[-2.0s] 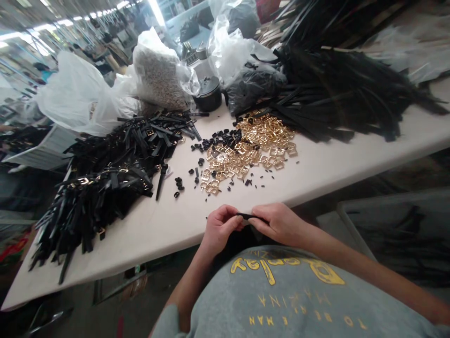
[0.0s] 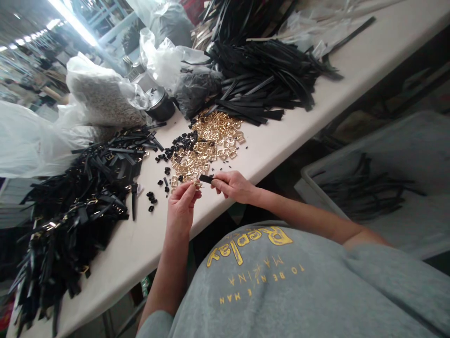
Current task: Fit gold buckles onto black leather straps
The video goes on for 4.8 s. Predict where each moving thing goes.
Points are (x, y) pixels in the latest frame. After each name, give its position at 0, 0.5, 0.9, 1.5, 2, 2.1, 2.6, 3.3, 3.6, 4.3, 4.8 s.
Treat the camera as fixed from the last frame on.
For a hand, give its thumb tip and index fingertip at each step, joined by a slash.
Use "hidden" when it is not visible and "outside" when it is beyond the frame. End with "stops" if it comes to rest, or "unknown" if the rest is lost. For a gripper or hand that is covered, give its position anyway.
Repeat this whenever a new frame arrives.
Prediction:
black leather strap: (207, 178) (210, 188) (207, 186) (211, 192) (211, 191) (212, 190) (213, 192) (205, 193) (205, 191) (210, 188) (220, 199)
gold buckle: (196, 183) (203, 186) (210, 184) (205, 189) (212, 193) (212, 192) (209, 193) (212, 193) (211, 191) (215, 184) (213, 197)
left hand: (194, 186)/(193, 183) (200, 183)/(202, 179) (210, 190)/(206, 184) (207, 189)/(204, 187) (212, 193)/(209, 189) (211, 193)/(209, 189) (205, 191)/(202, 190) (210, 193)/(208, 190) (208, 192)/(207, 189) (204, 195)/(206, 193) (216, 202)/(214, 193)
right hand: (212, 183)/(214, 190) (214, 191)/(216, 198) (211, 189)/(215, 196) (210, 196)/(213, 199) (213, 197)/(220, 201) (212, 196)/(220, 200) (213, 196)/(221, 200) (214, 197)/(216, 200) (214, 195)/(218, 200) (212, 190)/(219, 192) (218, 199)/(220, 200)

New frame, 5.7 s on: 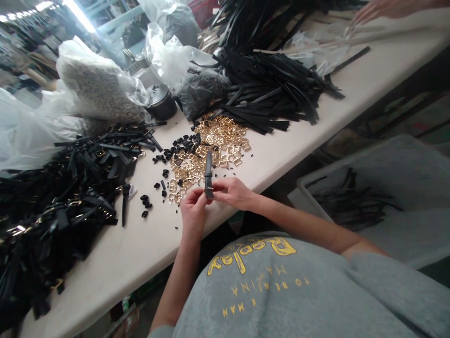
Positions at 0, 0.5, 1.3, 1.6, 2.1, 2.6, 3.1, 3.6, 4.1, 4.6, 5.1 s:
black leather strap: (209, 174) (198, 162) (193, 174) (188, 176) (191, 177) (197, 186) (200, 184) (195, 182) (196, 177) (197, 185) (197, 188)
small black keeper loop: hidden hidden (169, 189) (192, 190) (198, 190) (202, 192) (205, 191) (208, 190) (207, 189) (205, 190) hidden
left hand: (209, 192)/(207, 193) (195, 194)/(195, 193) (171, 192)/(169, 193) (192, 192)/(187, 188) (197, 190)/(193, 186) (200, 191)/(200, 188) (202, 192)/(202, 187) (208, 193)/(205, 191) (207, 192)/(206, 192) (202, 184)/(202, 188) (210, 189)/(210, 187)
right hand: (208, 197)/(207, 195) (207, 183)/(209, 186) (204, 189)/(211, 191) (201, 191)/(207, 194) (203, 192)/(208, 195) (210, 196)/(214, 199) (210, 194)/(213, 197) (211, 193)/(211, 196) (209, 191)/(211, 193) (211, 193)/(213, 195) (214, 191)/(217, 196)

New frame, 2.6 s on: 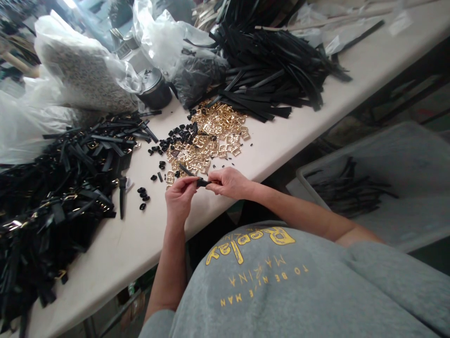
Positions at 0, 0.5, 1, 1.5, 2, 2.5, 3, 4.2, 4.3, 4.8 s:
black leather strap: (194, 177) (197, 175) (192, 173) (192, 168) (193, 176) (194, 180) (164, 189) hidden hidden hidden
left hand: (197, 182)/(197, 179) (199, 183)/(200, 179) (205, 184)/(202, 182) (204, 183)/(204, 183) (199, 176)/(199, 180) (208, 179)/(208, 178) (172, 184)/(181, 190) (170, 177)/(167, 173) (180, 179)/(177, 174) (187, 181)/(183, 175)
right hand: (207, 187)/(212, 190) (207, 186)/(211, 188) (209, 185)/(209, 187) (206, 183)/(208, 184) (209, 184)/(211, 186) (212, 182)/(215, 187) (213, 183)/(212, 180) (214, 182)/(213, 182) (225, 159)/(223, 160) (256, 110)/(256, 108)

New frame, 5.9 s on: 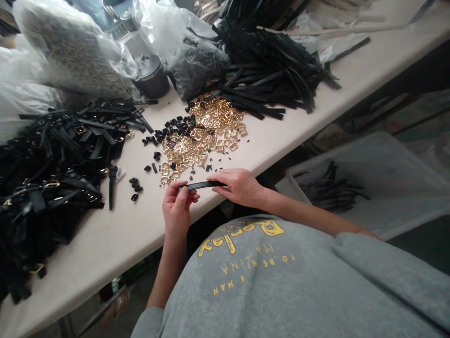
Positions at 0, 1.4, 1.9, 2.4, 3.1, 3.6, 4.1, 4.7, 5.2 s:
black leather strap: (204, 185) (211, 179) (204, 183) (200, 184) (214, 175) (215, 175) (216, 173) (207, 172) (208, 166)
small black keeper loop: hidden hidden hidden hidden hidden hidden (156, 146) (188, 165) (197, 166)
left hand: (187, 187)/(185, 184) (199, 192)/(199, 195) (194, 183)/(198, 190) (191, 188)/(195, 189) (154, 157)/(156, 155) (157, 154)/(154, 156) (157, 146)/(153, 151) (186, 162)/(182, 164) (195, 167)/(191, 169)
right hand: (213, 189)/(208, 183) (214, 182)/(217, 183) (203, 187)/(201, 183) (202, 183)/(202, 187) (217, 175)/(217, 179) (217, 175)/(218, 179) (217, 174)/(215, 176) (204, 172)/(204, 175) (210, 166)/(210, 170)

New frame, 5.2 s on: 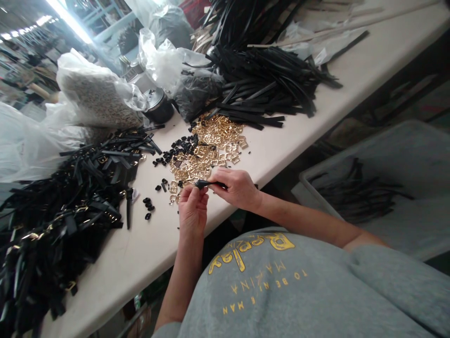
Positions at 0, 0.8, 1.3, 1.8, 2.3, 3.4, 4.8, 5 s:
black leather strap: (210, 184) (216, 208) (211, 213) (209, 212) (210, 210) (207, 202) (204, 210) (201, 212)
small black keeper loop: (199, 185) (211, 209) (205, 214) hidden hidden hidden hidden hidden
gold buckle: hidden hidden hidden hidden hidden (177, 197) (168, 212) (170, 211)
left hand: (196, 186)/(194, 187) (207, 210)/(206, 208) (207, 216)/(206, 211) (204, 215)/(204, 214) (198, 212)/(198, 212) (180, 203)/(178, 201) (162, 219)/(164, 214) (167, 220)/(169, 214)
right hand: (211, 184)/(211, 187) (220, 208)/(221, 212) (217, 209)/(209, 206) (210, 214)/(208, 216) (215, 209)/(220, 213) (216, 204)/(218, 207) (208, 213)/(213, 213) (205, 214)/(210, 215)

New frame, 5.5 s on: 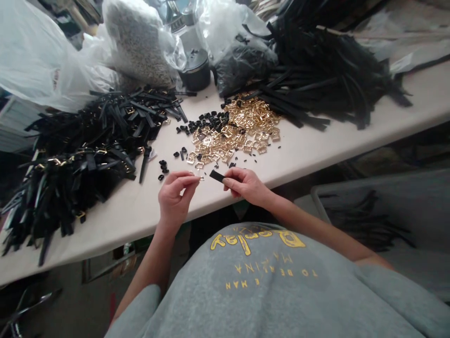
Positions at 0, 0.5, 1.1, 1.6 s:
black leather strap: (219, 177) (223, 173) (227, 171) (228, 164)
gold buckle: (200, 177) (216, 177) (218, 176) (219, 174)
left hand: (197, 183)/(198, 180) (213, 182)/(217, 182) (220, 178)/(215, 177) (218, 177)/(218, 179)
right hand: (222, 182)/(225, 184) (220, 177)/(222, 180) (223, 176)/(221, 177) (230, 170)/(221, 171)

